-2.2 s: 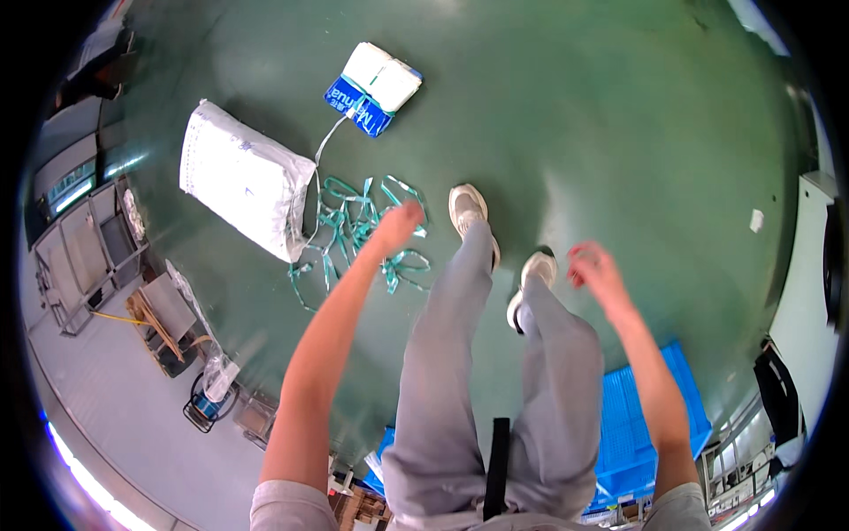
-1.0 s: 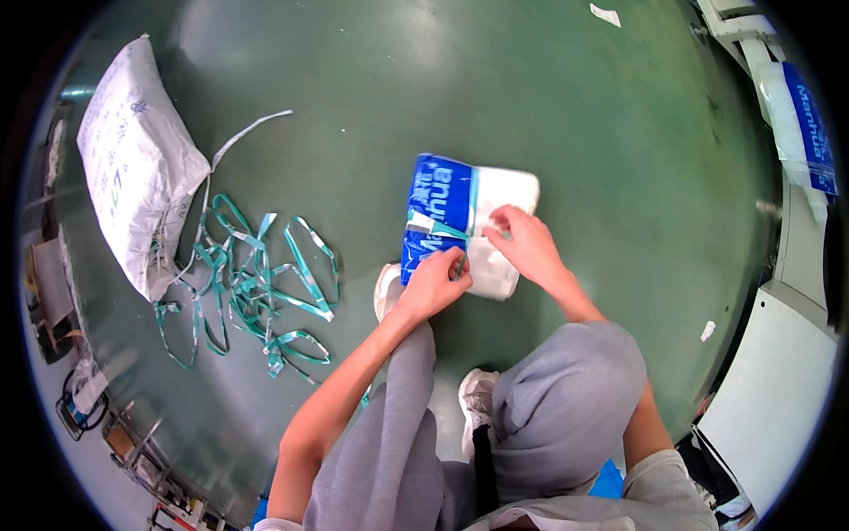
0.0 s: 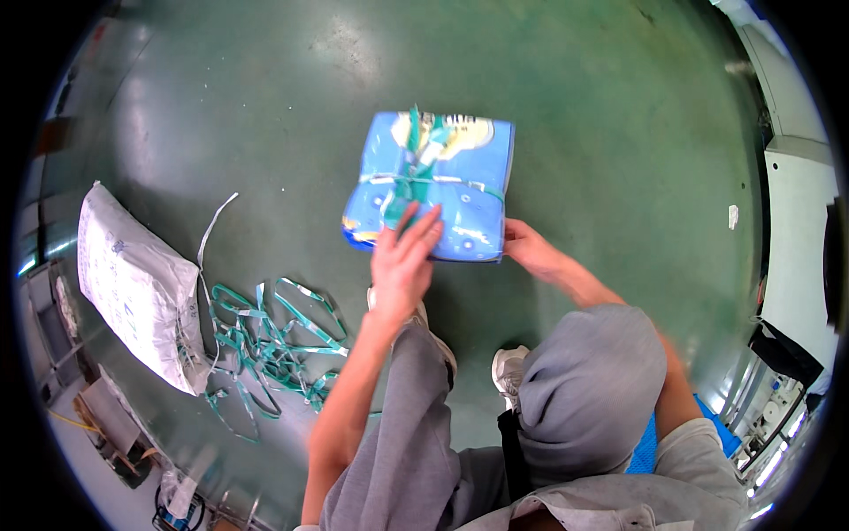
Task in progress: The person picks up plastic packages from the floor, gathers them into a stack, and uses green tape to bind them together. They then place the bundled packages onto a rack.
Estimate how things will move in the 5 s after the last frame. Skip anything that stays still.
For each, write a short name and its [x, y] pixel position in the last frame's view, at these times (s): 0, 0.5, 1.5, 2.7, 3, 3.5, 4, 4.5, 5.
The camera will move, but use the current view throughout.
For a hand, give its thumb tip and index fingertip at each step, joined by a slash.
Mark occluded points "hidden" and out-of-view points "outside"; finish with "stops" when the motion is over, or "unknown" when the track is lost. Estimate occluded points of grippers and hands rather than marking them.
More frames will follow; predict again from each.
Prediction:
stack of blue and white plastic packaging bags: [431, 185] [468, 208] [459, 210] [461, 209] [458, 214] [454, 215] [457, 214] stops
green binding strap: [415, 177] [459, 216] [455, 214] [461, 220] [456, 227] [451, 232] [446, 211] [459, 246] [468, 210]
left hand: [427, 254]/[445, 223] [459, 280]/[459, 255] [461, 223]/[454, 218] [464, 230]/[461, 226] [468, 236]/[462, 224] [472, 230]/[466, 224] [469, 226]/[456, 228] [401, 227]/[383, 221] [479, 231]/[458, 212]
right hand: [498, 247]/[477, 220] [507, 223]/[505, 215] [461, 220]/[467, 205] [475, 228]/[498, 236] [479, 233]/[512, 242] [463, 249]/[491, 252] [509, 136]/[516, 155] [536, 247]/[558, 249] [537, 297]/[538, 269]

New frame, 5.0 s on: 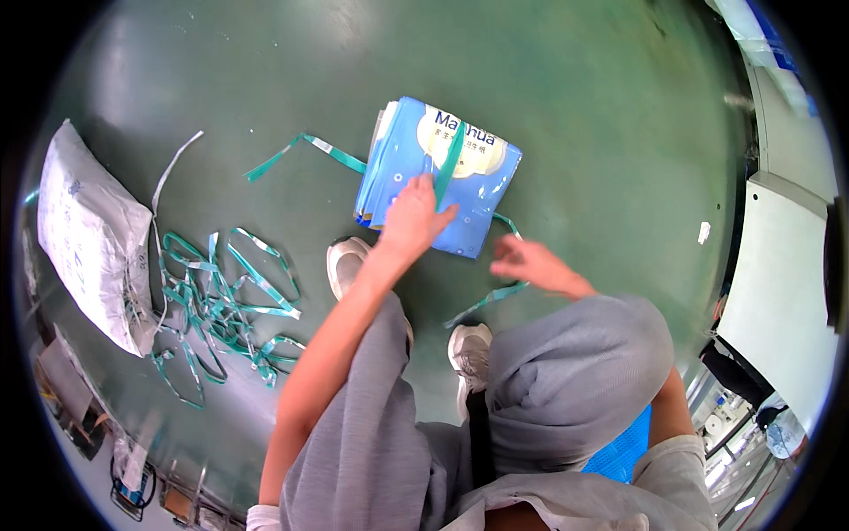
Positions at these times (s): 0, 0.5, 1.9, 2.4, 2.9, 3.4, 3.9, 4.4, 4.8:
stack of blue and white plastic packaging bags: [438, 177] [423, 172] [387, 171] [397, 191] [381, 210] [385, 208] [381, 208] [380, 213] [376, 216]
green binding strap: [446, 175] [516, 183] [212, 233] [204, 216] stops
left hand: [451, 200]/[432, 177] [532, 226]/[509, 247] [235, 283]/[217, 298] [335, 234]/[357, 236] [342, 277]/[348, 272] [355, 277]/[361, 277] [359, 279]/[365, 279] [357, 287]/[363, 285] [343, 286]/[346, 281]
right hand: [502, 275]/[505, 247] [474, 205]/[464, 203] [432, 158]/[447, 122] [438, 276]/[432, 249] [428, 341]/[386, 285] [410, 296]/[383, 247] [426, 166]/[424, 158] [435, 146]/[449, 110] [437, 150]/[440, 121]

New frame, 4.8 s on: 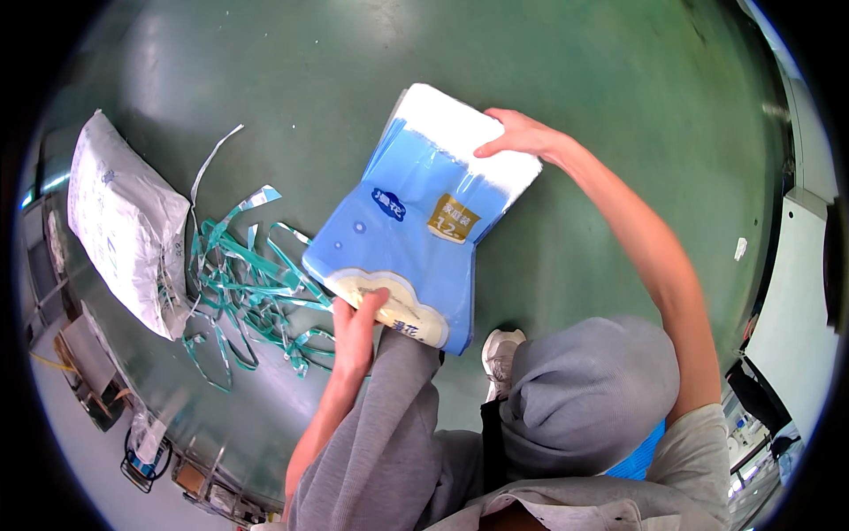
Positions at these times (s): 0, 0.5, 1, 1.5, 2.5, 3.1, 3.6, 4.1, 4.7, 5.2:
stack of blue and white plastic packaging bags: [417, 219] [432, 167] [423, 166] [421, 168] [423, 169] [423, 166] [426, 165] [443, 163] [426, 168] [431, 163]
left hand: [381, 288]/[384, 282] [313, 153]/[312, 145] [452, 230]/[454, 202] [464, 228]/[466, 195] [463, 210]/[448, 183] [457, 204]/[441, 182] [480, 210]/[458, 181] [467, 214]/[424, 173] [388, 183]/[371, 166] [458, 205]/[430, 173]
right hand: [479, 153]/[482, 123] [526, 199]/[534, 175] [526, 202]/[547, 183] [489, 207]/[485, 207] [482, 216]/[485, 214] [520, 202]/[530, 190] [492, 226]/[498, 196] [458, 268]/[457, 204] [528, 200]/[537, 188] [501, 211]/[521, 173]

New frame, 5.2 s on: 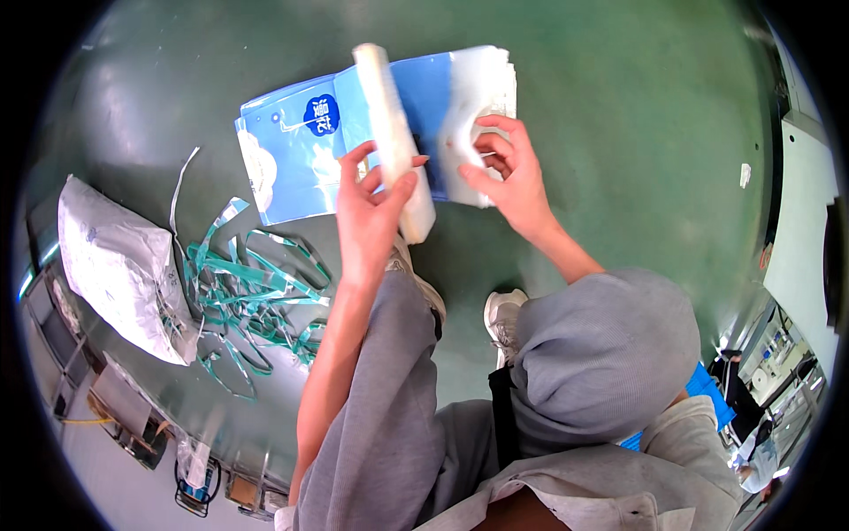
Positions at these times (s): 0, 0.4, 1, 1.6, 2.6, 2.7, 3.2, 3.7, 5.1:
stack of blue and white plastic packaging bags: [375, 137] [387, 138] [378, 140] [383, 139] [379, 147] [381, 145] [378, 153] [372, 145] [358, 156]
left hand: [411, 174]/[379, 148] [415, 178]/[374, 149] [390, 170]/[361, 150] [423, 183]/[385, 152] [468, 222]/[433, 164] [451, 222]/[429, 169] [453, 190]/[435, 135] [466, 189]/[436, 115] [380, 177]/[381, 134]
right hand: [464, 171]/[480, 125] [440, 212]/[421, 160] [497, 155]/[500, 151] [455, 174]/[446, 165] [462, 167]/[470, 141] [468, 163]/[472, 136] [463, 177]/[451, 154] [474, 167]/[464, 152] [430, 187]/[405, 189]

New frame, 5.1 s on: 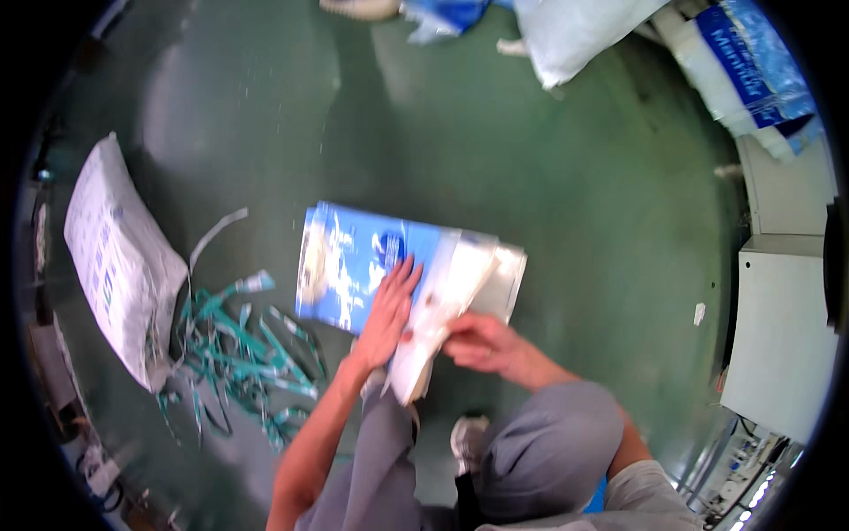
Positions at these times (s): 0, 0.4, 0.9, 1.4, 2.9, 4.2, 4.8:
stack of blue and white plastic packaging bags: [398, 281] [406, 280] [410, 282] [443, 275] [648, 369] [744, 395] [767, 340]
white woven sack: [573, 29] [573, 29] [573, 29] [573, 29] outside [53, 168] [53, 168]
left hand: [410, 303]/[416, 268] [423, 301]/[426, 270] [427, 304]/[424, 271] [364, 297]/[349, 273] unknown
right hand: [449, 321]/[429, 318] [458, 308]/[443, 296] [476, 299]/[465, 298] [542, 295]/[526, 281] [646, 459]/[663, 441] [762, 377]/[774, 353] unknown

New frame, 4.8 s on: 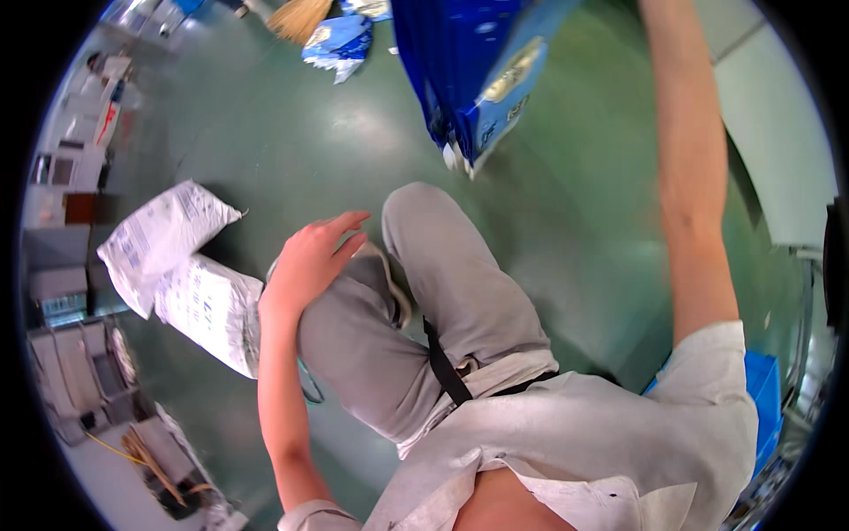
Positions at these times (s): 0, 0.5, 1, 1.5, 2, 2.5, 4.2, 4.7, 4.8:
stack of blue and white plastic packaging bags: [572, 86] [551, 51] [788, 386] [459, 15] [494, 194] [563, 207] hidden [449, 115] [443, 125]
left hand: [361, 243]/[362, 219] [326, 247]/[318, 257] [345, 226]/[335, 242] [384, 308]/[371, 296] [329, 288]/[324, 279] [329, 262]/[325, 261] [347, 250]/[332, 265] [347, 325]/[332, 319] [338, 317]/[326, 313]

